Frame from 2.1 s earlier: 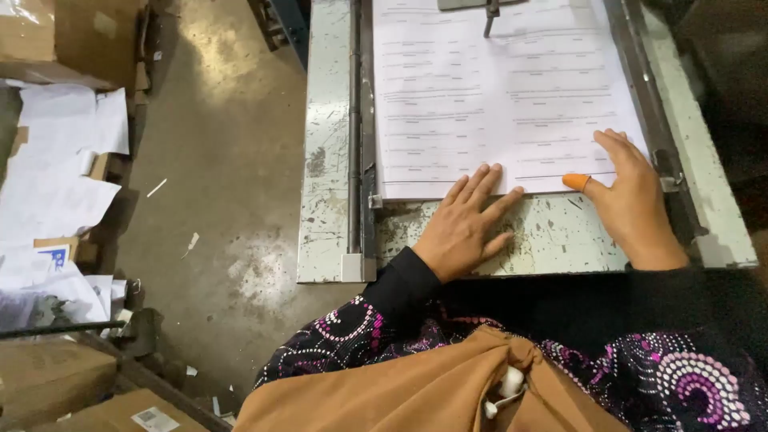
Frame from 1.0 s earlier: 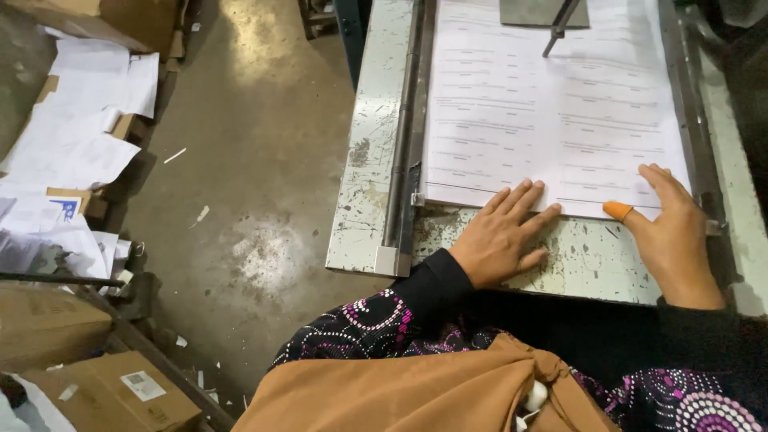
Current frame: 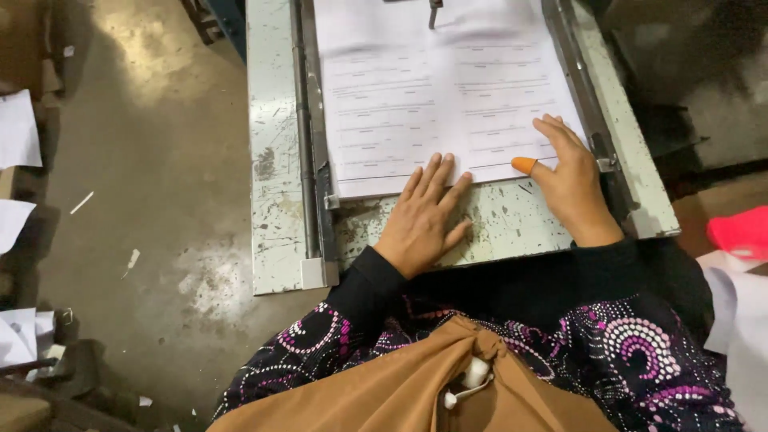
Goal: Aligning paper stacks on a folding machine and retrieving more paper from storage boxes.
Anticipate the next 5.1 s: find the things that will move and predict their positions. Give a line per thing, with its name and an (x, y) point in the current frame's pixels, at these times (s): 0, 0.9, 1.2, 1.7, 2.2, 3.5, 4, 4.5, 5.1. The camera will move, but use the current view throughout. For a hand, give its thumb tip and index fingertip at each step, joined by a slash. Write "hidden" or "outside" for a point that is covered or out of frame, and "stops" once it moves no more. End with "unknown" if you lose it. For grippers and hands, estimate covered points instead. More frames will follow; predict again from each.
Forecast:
left hand: (471, 225)/(471, 175) (471, 224)/(473, 177) (473, 225)/(482, 177) (471, 226)/(475, 178) (472, 226)/(485, 180) (469, 226)/(474, 180) (470, 225)/(483, 180) (471, 225)/(479, 179) (470, 226)/(485, 183)

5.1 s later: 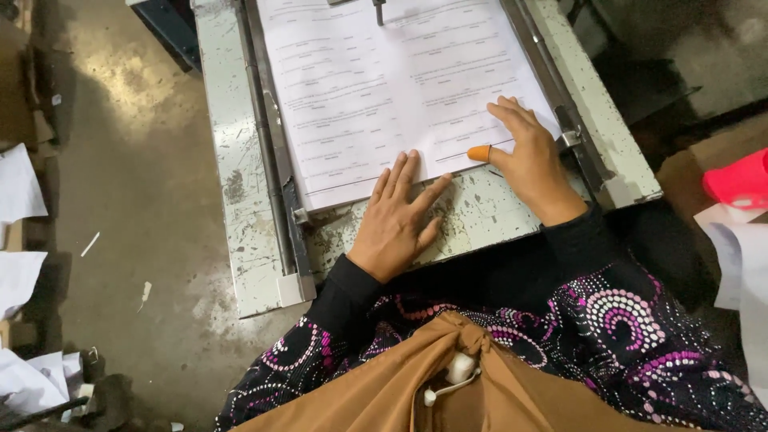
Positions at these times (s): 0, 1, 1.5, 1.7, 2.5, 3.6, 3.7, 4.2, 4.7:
stack of printed white paper sheets: (402, 88) (402, 89) (402, 88) (402, 87) (400, 87) (393, 76) stops
left hand: (440, 220)/(449, 174) (441, 220)/(451, 174) (440, 220)/(444, 171) (441, 220)/(448, 172) (439, 221)/(444, 172) (444, 218)/(447, 173) (444, 218)/(443, 169) (446, 217)/(435, 165) (447, 219)/(448, 172)

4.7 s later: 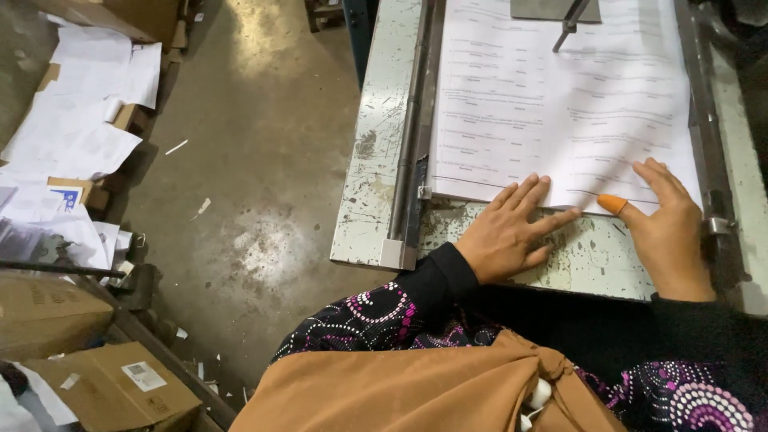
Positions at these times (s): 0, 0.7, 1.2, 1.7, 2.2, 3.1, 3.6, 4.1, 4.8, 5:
stack of printed white paper sheets: (559, 101) (561, 102) (560, 103) (560, 103) (561, 103) (564, 116) stops
left hand: (550, 251)/(577, 208) (551, 247)/(564, 198) (551, 247)/(561, 199) (551, 246)/(567, 201) (550, 247)/(566, 199) (550, 248)/(568, 208) stops
right hand: (603, 201)/(634, 162) (610, 205)/(641, 164) (605, 200)/(635, 162) (610, 203)/(642, 163) (606, 198)/(637, 162) (603, 197)/(638, 163) (609, 202)/(643, 164) (610, 199)/(639, 164) (611, 200)/(642, 165) (619, 202)/(646, 165)

